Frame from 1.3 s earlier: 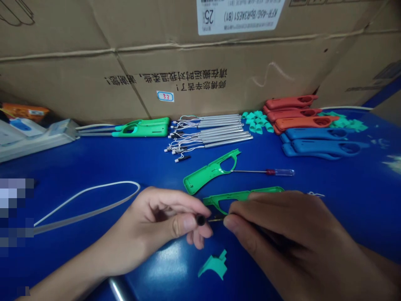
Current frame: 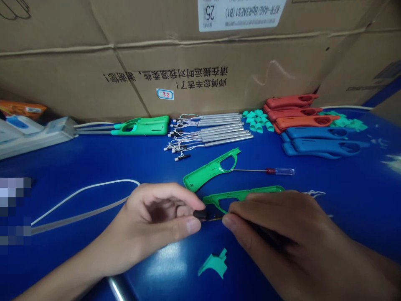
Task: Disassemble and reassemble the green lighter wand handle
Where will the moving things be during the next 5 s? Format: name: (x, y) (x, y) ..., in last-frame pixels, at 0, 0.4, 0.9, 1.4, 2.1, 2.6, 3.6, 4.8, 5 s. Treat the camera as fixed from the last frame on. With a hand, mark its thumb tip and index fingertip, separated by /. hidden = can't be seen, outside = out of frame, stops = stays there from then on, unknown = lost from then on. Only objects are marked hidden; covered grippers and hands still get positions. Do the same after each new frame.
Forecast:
black lighter nozzle tube: (199, 215) (201, 216) (202, 219) (203, 222) (206, 226) (207, 226) (210, 232) (200, 214) (196, 219)
black tweezers: (256, 228) (256, 227) (257, 229) (257, 230) (255, 234) (254, 235) (255, 244) (248, 220) (219, 212)
left hand: (202, 223)/(204, 215) (202, 225)/(205, 217) (205, 226)/(208, 220) (205, 228)/(208, 224) (209, 233)/(213, 227) (208, 227)/(217, 228) (210, 239)/(217, 247) (204, 217)/(217, 207) (203, 219)/(214, 215)
right hand: (231, 218)/(250, 249) (233, 217)/(255, 246) (234, 223)/(248, 248) (234, 225)/(246, 248) (231, 227)/(248, 251) (232, 228)/(250, 254) (232, 234)/(250, 265) (228, 210)/(236, 230) (236, 217)/(226, 226)

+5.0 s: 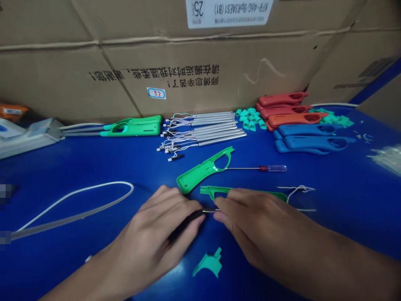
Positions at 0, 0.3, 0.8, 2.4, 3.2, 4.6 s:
black lighter nozzle tube: (190, 220) (189, 228) (189, 220) (172, 206) (177, 205) (173, 207)
black tweezers: (213, 212) (211, 202) (256, 180) (233, 217) (236, 219) (236, 219)
green handle shell half: (241, 191) (225, 180) (226, 184) stops
igniter wires with clear gas tube: (298, 190) (293, 197) hidden (249, 172) stops
left hand: (197, 219)/(207, 214) (199, 222)/(206, 224) (195, 220)/(205, 215) (171, 214)/(180, 197) (177, 209)/(185, 192) (174, 214)/(180, 204)
right hand: (229, 216)/(220, 225) (233, 208)/(215, 212) (233, 176)/(215, 167) (231, 220)/(207, 207) (227, 221)/(203, 212) (231, 219)/(207, 207)

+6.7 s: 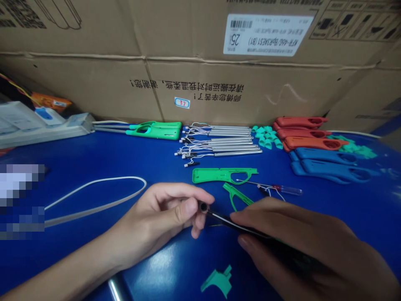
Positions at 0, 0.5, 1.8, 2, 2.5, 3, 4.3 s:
right hand: (251, 236)/(229, 222) (252, 237)/(231, 221) (252, 235)/(232, 224) (255, 232)/(228, 221) (257, 228)/(231, 222) (255, 232)/(233, 220) (250, 237)/(233, 223)

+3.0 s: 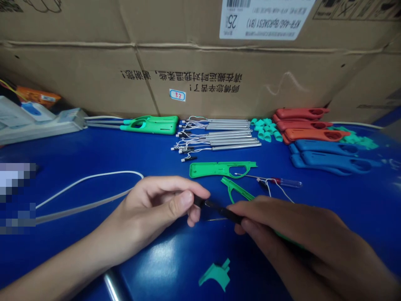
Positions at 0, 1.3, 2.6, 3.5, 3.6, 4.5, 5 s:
black lighter nozzle tube: (199, 201) (198, 203) (199, 203) (203, 205) (204, 204) (207, 211) (201, 212)
black tweezers: (254, 226) (257, 230) (255, 227) (255, 234) (254, 234) (246, 238) (246, 238)
left hand: (198, 199)/(208, 198) (199, 201)/(208, 197) (202, 195)/(210, 202) (204, 198)/(210, 206) (205, 199)/(211, 205) (210, 204)/(216, 217) (209, 221)/(218, 211)
right hand: (253, 227)/(230, 215) (248, 232)/(229, 218) (248, 230)/(224, 219) (249, 231)/(241, 237) unknown

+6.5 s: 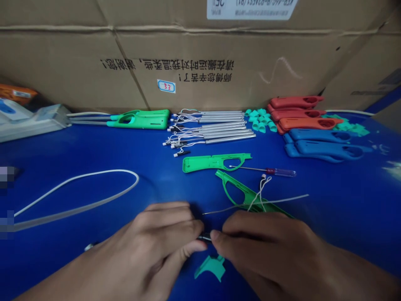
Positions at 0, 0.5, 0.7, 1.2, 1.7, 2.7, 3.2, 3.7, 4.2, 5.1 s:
black lighter nozzle tube: (200, 237) (199, 235) (198, 235) (197, 233) (193, 207) (187, 210) (189, 210) (189, 210) (191, 214) (190, 207)
black tweezers: (213, 240) (213, 236) (213, 239) (236, 238) (243, 215) (239, 219) (238, 221) (238, 220) (239, 222) (224, 214)
left hand: (197, 240)/(197, 262) (203, 239)/(203, 244) (202, 239)/(205, 259) (199, 238)/(181, 271) (190, 210)/(205, 203) (200, 219)/(192, 211) (200, 221)/(195, 214) (201, 219)/(197, 210) (201, 219)/(199, 217) (199, 215)/(200, 205)
right hand: (235, 245)/(217, 264) (238, 238)/(220, 253) (241, 245)/(215, 257) (241, 252)/(215, 250) (248, 220)/(230, 231) (248, 229)/(218, 228) (245, 235)/(219, 226) (247, 233)/(218, 226) (242, 234)/(219, 233) (254, 218)/(233, 231)

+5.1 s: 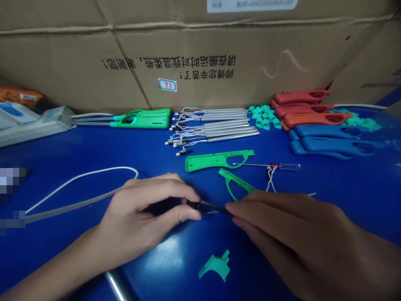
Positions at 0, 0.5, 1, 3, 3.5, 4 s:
black lighter nozzle tube: (193, 205) (191, 207) (193, 211) (200, 221) (202, 229) (190, 214)
black tweezers: (229, 212) hidden hidden hidden (253, 237) (252, 222)
left hand: (202, 214)/(204, 203) (202, 215)/(196, 209) (204, 217)/(196, 210) (207, 229)/(220, 235) (208, 235)/(218, 255) (195, 219)/(208, 225)

